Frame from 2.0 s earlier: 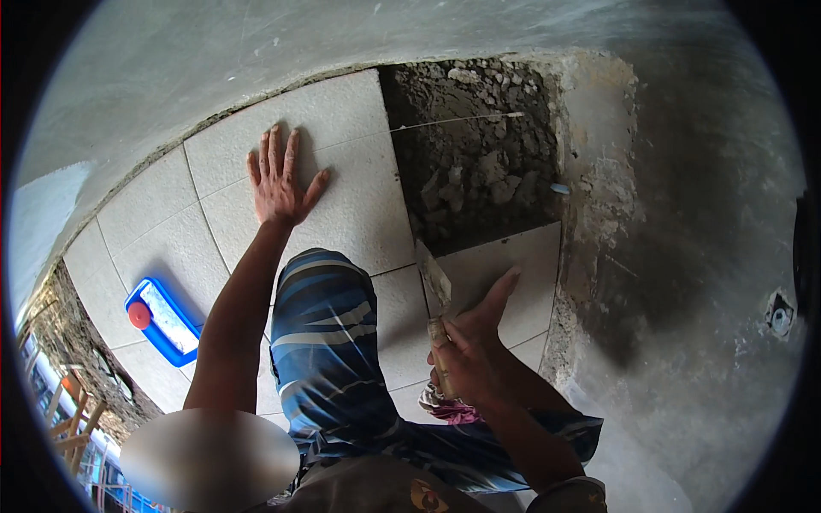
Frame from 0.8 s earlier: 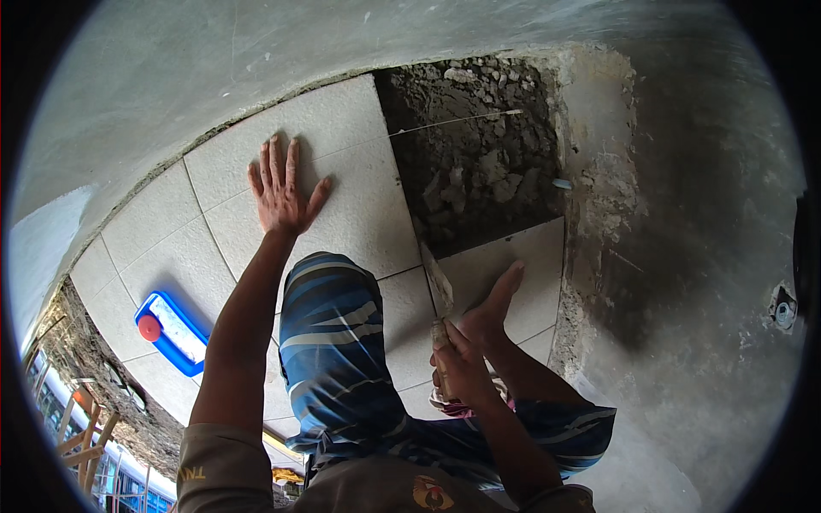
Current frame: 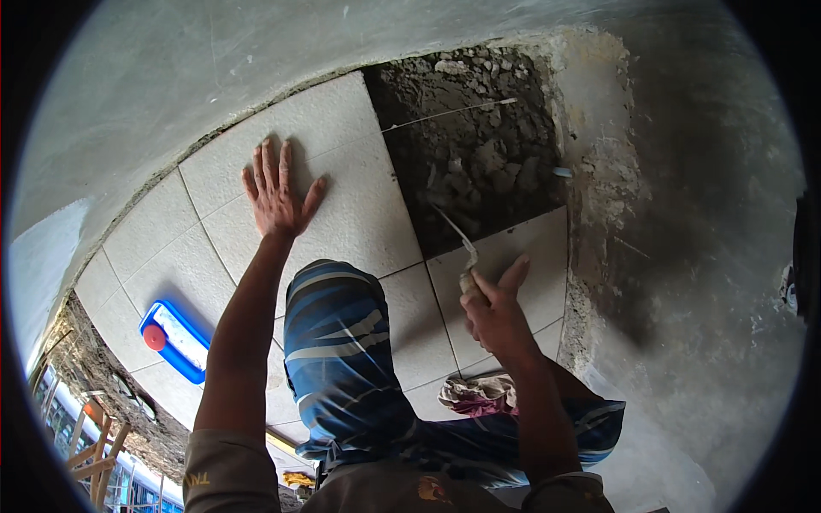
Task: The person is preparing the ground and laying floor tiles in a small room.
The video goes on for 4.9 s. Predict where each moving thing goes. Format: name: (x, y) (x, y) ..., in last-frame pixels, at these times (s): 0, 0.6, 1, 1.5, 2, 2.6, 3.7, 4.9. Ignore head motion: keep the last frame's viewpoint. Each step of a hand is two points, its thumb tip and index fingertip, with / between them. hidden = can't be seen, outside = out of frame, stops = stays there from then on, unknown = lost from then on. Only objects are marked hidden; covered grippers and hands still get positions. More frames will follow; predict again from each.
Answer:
metal trowel with wooden handle: (466, 246) (430, 233) (446, 242) (437, 205) (484, 263) (514, 162) (552, 140) (525, 175)
right hand: (463, 298)/(468, 287) (425, 263)/(425, 272) (449, 287)/(444, 269) (422, 259)/(418, 251) (501, 301)/(520, 268) (522, 192)/(533, 192) (552, 173)/(555, 181) (526, 197)/(516, 204)

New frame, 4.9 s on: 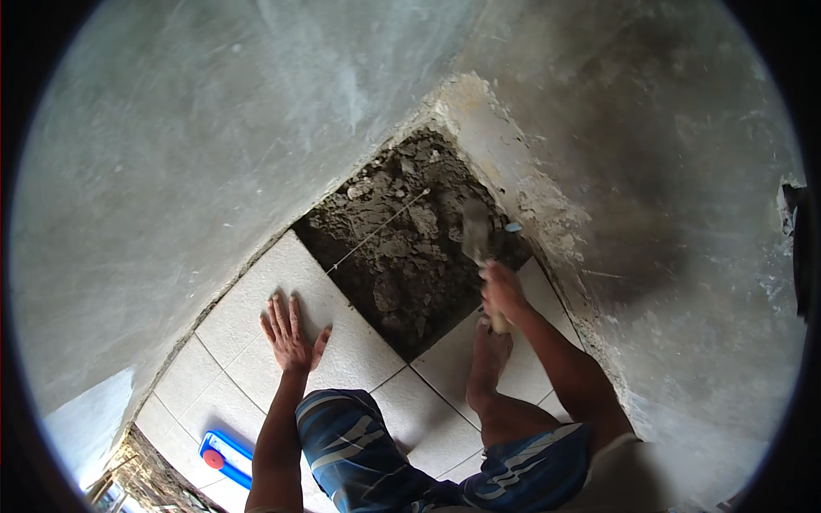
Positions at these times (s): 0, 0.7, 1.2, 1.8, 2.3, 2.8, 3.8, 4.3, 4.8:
metal trowel with wooden handle: (480, 246) (474, 240) (400, 187) (504, 259) (473, 260) (420, 246) (397, 217) (392, 243) (433, 247)
left hand: (329, 330)/(292, 296) (328, 328)/(291, 295) (302, 344)/(263, 314) (330, 325)/(295, 293) unknown
right hand: (488, 267)/(482, 277) (487, 260)/(490, 270) (412, 213)/(422, 214) (509, 279)/(518, 298) (484, 280)/(484, 297) (432, 265)/(444, 270) (404, 226)/(411, 248) (408, 263)/(424, 258) (435, 267)/(449, 279)

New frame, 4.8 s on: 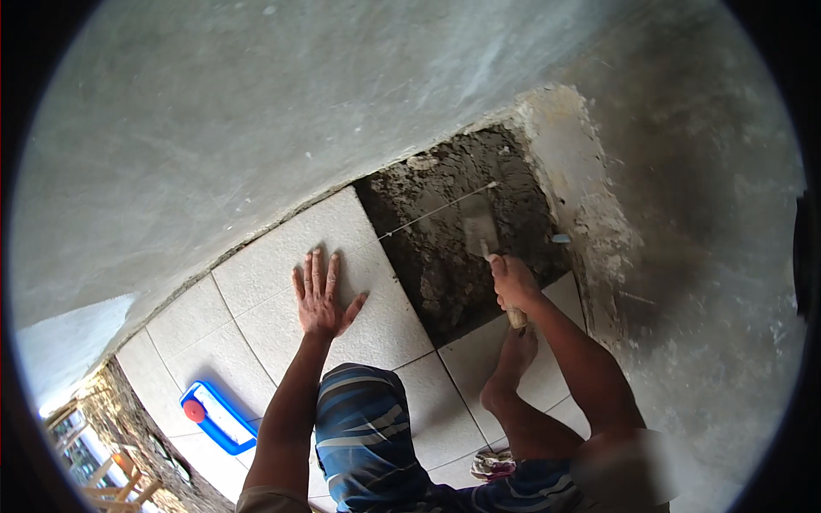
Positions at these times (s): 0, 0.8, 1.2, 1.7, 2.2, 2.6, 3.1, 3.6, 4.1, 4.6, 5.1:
metal trowel with wooden handle: (484, 239) (444, 201) (452, 280) (421, 257) (440, 269) (505, 229) (518, 238) (504, 176) (506, 178) (499, 162) (450, 162)
right hand: (483, 259)/(491, 273) (456, 218)/(469, 225) (464, 302)/(478, 311) (438, 278)/(451, 276) (453, 289)/(463, 287) (511, 256)/(522, 260) (520, 267)/(524, 276) (512, 199)/(520, 213) (520, 211)/(519, 205) (530, 213)/(538, 198) (492, 171)/(489, 162)

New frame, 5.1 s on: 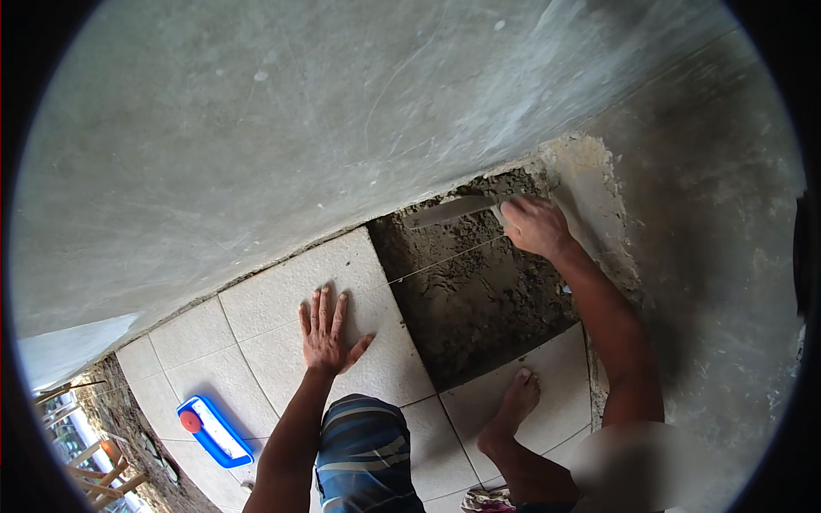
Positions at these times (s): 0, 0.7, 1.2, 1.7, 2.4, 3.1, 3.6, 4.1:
metal trowel with wooden handle: (470, 206) (464, 195) (517, 170) (549, 316) (550, 286) (477, 348) (553, 315) (507, 318)
left hand: (370, 340)/(344, 294) (373, 341)/(347, 296) (381, 328)/(350, 284) (403, 269)/(354, 240) (361, 321)/(335, 280) unknown
right hand: (511, 219)/(508, 210) (506, 210)/(499, 197) (535, 217)/(532, 192) (572, 356)/(572, 341) (552, 311)/(560, 312) (496, 368)/(507, 357) (565, 337)/(577, 332) (505, 324)/(491, 340)

